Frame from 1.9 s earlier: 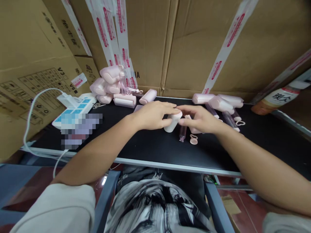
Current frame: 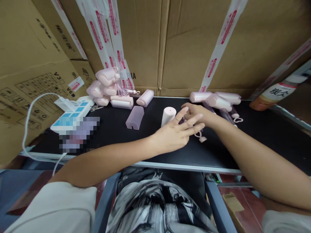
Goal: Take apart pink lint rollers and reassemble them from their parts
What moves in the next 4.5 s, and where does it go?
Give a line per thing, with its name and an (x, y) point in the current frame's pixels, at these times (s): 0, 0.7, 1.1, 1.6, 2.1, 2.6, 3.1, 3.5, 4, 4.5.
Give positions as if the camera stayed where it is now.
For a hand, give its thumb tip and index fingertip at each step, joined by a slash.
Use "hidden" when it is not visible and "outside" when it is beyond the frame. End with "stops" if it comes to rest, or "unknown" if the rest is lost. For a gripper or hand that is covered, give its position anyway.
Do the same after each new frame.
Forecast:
pink roller frame: (190, 121) (191, 114) (189, 104) (190, 106) (191, 105) (190, 105) (192, 104) (190, 107) (190, 106) (185, 110)
translucent purple handle: hidden (176, 105) (176, 109) (176, 111) (176, 110) (174, 110) (174, 111) (173, 112) (172, 113) (170, 114)
left hand: (186, 135)/(190, 136) (181, 117)/(184, 101) (177, 113)/(176, 105) (178, 115)/(179, 104) (179, 116)/(178, 105) (176, 114)/(174, 108) (180, 116)/(178, 113) (181, 117)/(176, 119) (182, 117)/(176, 121) (178, 118)/(172, 121)
right hand: (182, 116)/(181, 111) (185, 107)/(185, 100) (190, 98)/(193, 89) (190, 99)/(184, 93) (194, 104)/(186, 96) (191, 106)/(188, 99) (194, 108)/(188, 97) (192, 110)/(183, 109) (190, 112)/(181, 114) (185, 111)/(178, 117)

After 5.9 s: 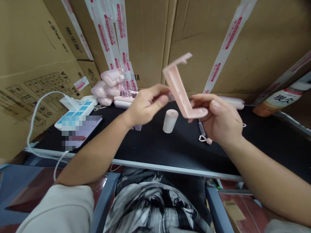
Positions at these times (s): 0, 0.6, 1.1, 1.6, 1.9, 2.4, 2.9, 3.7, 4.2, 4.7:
white adhesive roll: (170, 121) (173, 117) (189, 105) (185, 108) (182, 111) (175, 121) (175, 123) (177, 125) (176, 124) (176, 89)
pink roller frame: (179, 91) (153, 76) (168, 105) (170, 108) (169, 110) (164, 124) (166, 125) (169, 127) (170, 129) (175, 98)
translucent purple handle: (168, 97) (147, 92) (159, 104) (161, 106) (162, 109) hidden hidden (154, 130) (155, 132) (171, 114)
left hand: (170, 99)/(171, 97) (140, 68)/(152, 89) (175, 106)/(156, 113) (176, 107)/(158, 113) (173, 114)/(163, 112) (169, 112)/(171, 111) (167, 113)/(172, 109) (168, 117)/(169, 112) (175, 125)/(178, 115) (166, 92)/(161, 88)
right hand: (204, 106)/(189, 101) (168, 121)/(176, 107) (190, 102)/(195, 95) (182, 115)/(191, 90) (176, 121)/(184, 97) (170, 124)/(175, 110) (172, 126)/(173, 111) (174, 129)/(171, 113) (170, 133)/(173, 100) (187, 107)/(184, 96)

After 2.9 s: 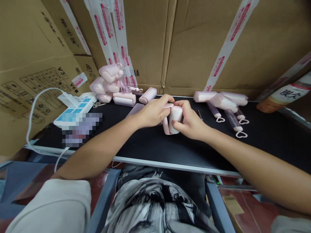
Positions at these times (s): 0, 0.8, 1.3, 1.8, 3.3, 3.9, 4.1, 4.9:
white adhesive roll: (176, 120) (178, 122) (177, 121) (177, 84) (175, 111) (173, 114) (172, 114) (165, 118)
pink roller frame: (166, 122) (169, 124) (170, 126) (176, 93) (182, 114) (180, 117) (179, 117) (174, 121)
translucent purple handle: hidden (154, 127) (155, 129) (171, 111) (196, 121) (195, 122) (194, 122) (191, 130)
translucent purple roller cover: (135, 110) (135, 110) (135, 110) (135, 110) (160, 109) (165, 111) (166, 112) (164, 117)
left hand: (168, 109)/(172, 105) (168, 114)/(170, 108) (176, 122)/(179, 112) (167, 88)/(161, 83) (167, 103)/(167, 94) (171, 107)/(169, 97) (171, 108)/(170, 97) (173, 114)/(175, 103)
right hand: (173, 123)/(174, 107) (175, 126)/(172, 110) (171, 130)/(174, 96) (189, 103)/(186, 92) (181, 107)/(178, 108) (180, 108)/(178, 112) (179, 109)/(177, 111) (181, 113)/(177, 97)

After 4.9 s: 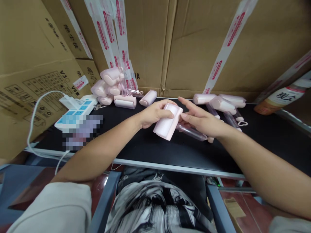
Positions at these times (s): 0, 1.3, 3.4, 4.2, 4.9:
white adhesive roll: (166, 120) (144, 98) (147, 101) (150, 103) (147, 100)
pink roller frame: (174, 124) (154, 99) (156, 101) (159, 104) (157, 99)
translucent purple handle: (191, 132) (175, 99) stops
pink heart-loop end cap: (210, 139) (195, 135) (199, 101) stops
translucent purple roller cover: (164, 120) (143, 97) (146, 100) (149, 103) (145, 100)
left hand: (174, 117)/(175, 106) (144, 89)/(151, 82) (150, 91)/(156, 87) (154, 94)/(157, 88) (155, 93)/(150, 80)
right hand: (181, 115)/(177, 99) (202, 139)/(194, 136) (195, 104)/(196, 100) (197, 101)/(196, 99) (198, 104)/(192, 95)

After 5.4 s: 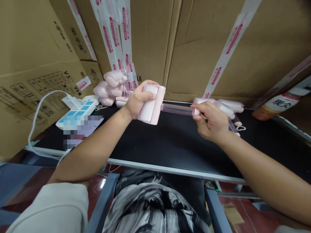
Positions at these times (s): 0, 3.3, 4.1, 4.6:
pink roller frame: (157, 106) (236, 101) stops
translucent purple handle: (177, 109) (241, 113) stops
pink heart-loop end cap: (196, 113) (246, 124) stops
translucent purple roller cover: (147, 105) (233, 96) stops
pink lint roller: hidden (149, 101) (176, 114) (178, 114)
pink lint roller: (121, 102) (121, 102) (121, 102) (128, 103)
left hand: (158, 98)/(157, 87) (166, 122)/(166, 119) (173, 122)/(172, 114) (130, 81)/(125, 82)

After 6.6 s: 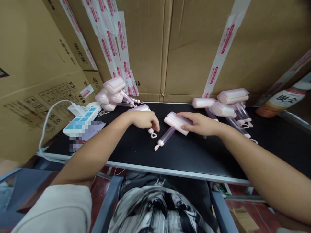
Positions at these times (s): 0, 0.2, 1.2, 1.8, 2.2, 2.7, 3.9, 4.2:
pink lint roller: (178, 124) (176, 123) (175, 119) (172, 111) (179, 106) (178, 118) (184, 118) (184, 118)
pink lint roller: (139, 110) (142, 114) (138, 122) (138, 122) (138, 122) (138, 122) (164, 114) (162, 120)
translucent purple roller cover: (180, 120) (177, 120) (174, 116) (168, 107) (151, 93) (176, 104) (173, 105) (173, 105)
translucent purple roller cover: (139, 107) (142, 110) (138, 118) (138, 118) (138, 118) (138, 118) (156, 96) (153, 105)
left hand: (148, 127)/(157, 132) (146, 109)/(146, 105) (172, 122)/(171, 111) (174, 114)/(167, 98) (155, 98)/(150, 89) (172, 113)/(179, 101) (165, 94)/(161, 96) (153, 106)/(155, 98)
right hand: (182, 127)/(174, 116) (183, 127)/(172, 117) (207, 132)/(204, 129) (181, 124)/(179, 119) (188, 117)/(188, 114) (190, 126)/(189, 124) (169, 133)/(168, 132) (169, 140)/(168, 137)

